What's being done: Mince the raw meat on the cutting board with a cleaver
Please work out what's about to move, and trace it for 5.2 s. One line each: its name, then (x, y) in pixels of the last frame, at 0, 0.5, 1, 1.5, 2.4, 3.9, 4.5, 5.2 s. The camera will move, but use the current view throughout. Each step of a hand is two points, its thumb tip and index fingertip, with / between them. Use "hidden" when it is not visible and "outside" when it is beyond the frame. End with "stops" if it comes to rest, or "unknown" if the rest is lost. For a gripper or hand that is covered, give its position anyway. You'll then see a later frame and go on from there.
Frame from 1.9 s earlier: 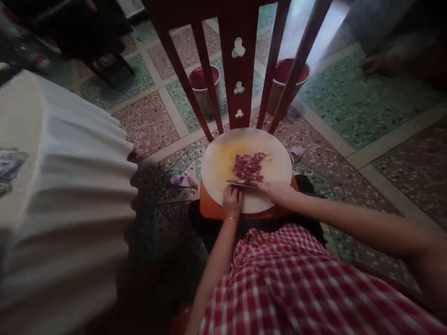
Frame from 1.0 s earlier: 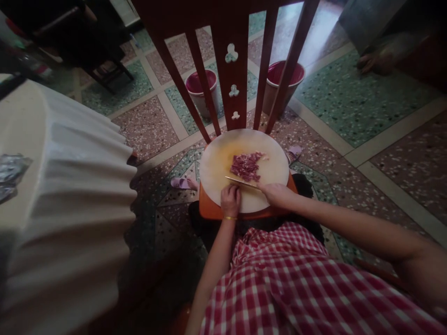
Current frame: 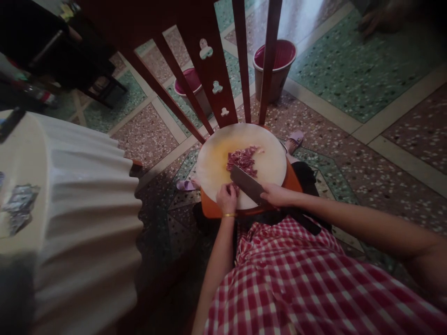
steel cleaver: (247, 184) (235, 177) (243, 181) (227, 174) (240, 157) (252, 186) (252, 172) (238, 179)
left hand: (232, 187)/(231, 187) (231, 187)/(231, 186) (231, 188)/(232, 187) (232, 187)/(232, 186) (228, 186)/(228, 185) (205, 175)/(207, 170) (228, 180)/(227, 178) (227, 181)/(227, 181)
right hand: (262, 195)/(256, 194) (249, 187)/(245, 185) (256, 189)/(250, 187) (243, 183)/(241, 182) (256, 171)/(250, 168) (280, 184)/(267, 182) (272, 182)/(267, 182) (259, 187)/(252, 182)

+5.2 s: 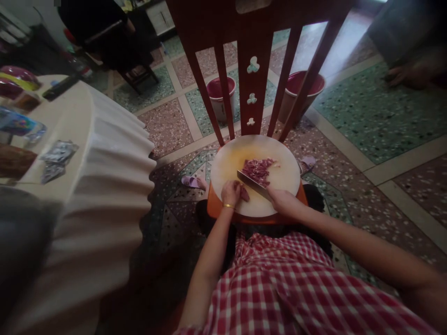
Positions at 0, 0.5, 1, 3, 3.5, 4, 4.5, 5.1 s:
right hand: (272, 197)/(265, 191) (272, 201)/(269, 197) (267, 201)/(260, 195) outside/(444, 52) (370, 70)/(364, 65) (270, 205)/(266, 199) (268, 191)/(265, 188) (268, 197)/(265, 196)

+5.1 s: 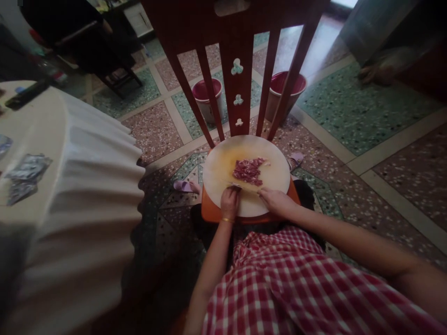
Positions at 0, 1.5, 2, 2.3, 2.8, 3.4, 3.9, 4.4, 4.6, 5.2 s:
steel cleaver: (247, 188) (242, 187) (231, 182) (225, 180) (242, 189) (243, 189) (245, 185) (222, 176) (244, 188) (226, 182)

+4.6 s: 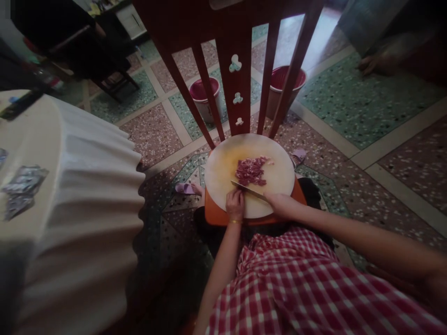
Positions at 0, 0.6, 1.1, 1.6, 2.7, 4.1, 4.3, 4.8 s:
steel cleaver: (248, 189) (229, 184) (246, 184) (221, 183) (244, 188) (222, 185) (241, 190) (240, 186)
right hand: (270, 202)/(262, 196) (251, 196)/(244, 191) (274, 201)/(261, 191) (244, 195)/(240, 193) (268, 200)/(257, 194) (245, 194)/(238, 189) (265, 201)/(253, 193) (260, 196)/(249, 190)

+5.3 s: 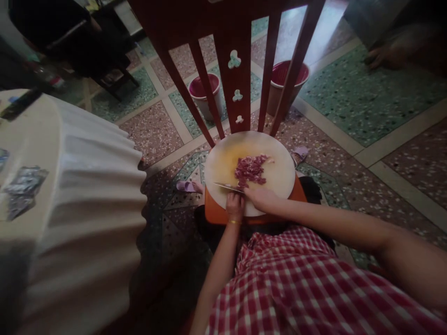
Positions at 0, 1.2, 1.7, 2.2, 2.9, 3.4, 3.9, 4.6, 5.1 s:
steel cleaver: hidden (238, 190) (233, 186) (243, 183) (238, 187) (222, 185) (230, 186) (241, 188) (224, 185)

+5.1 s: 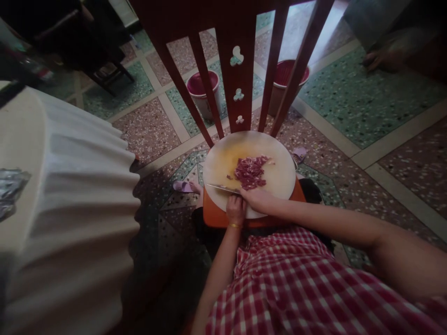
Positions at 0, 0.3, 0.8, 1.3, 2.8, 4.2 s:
steel cleaver: (223, 188) (231, 189) (242, 190) (227, 188) (234, 189) (222, 185)
right hand: (252, 199)/(245, 196) (257, 200)/(249, 196) (273, 204)/(260, 193) (254, 199)/(247, 195) (258, 202)/(250, 195) (250, 198)/(243, 193)

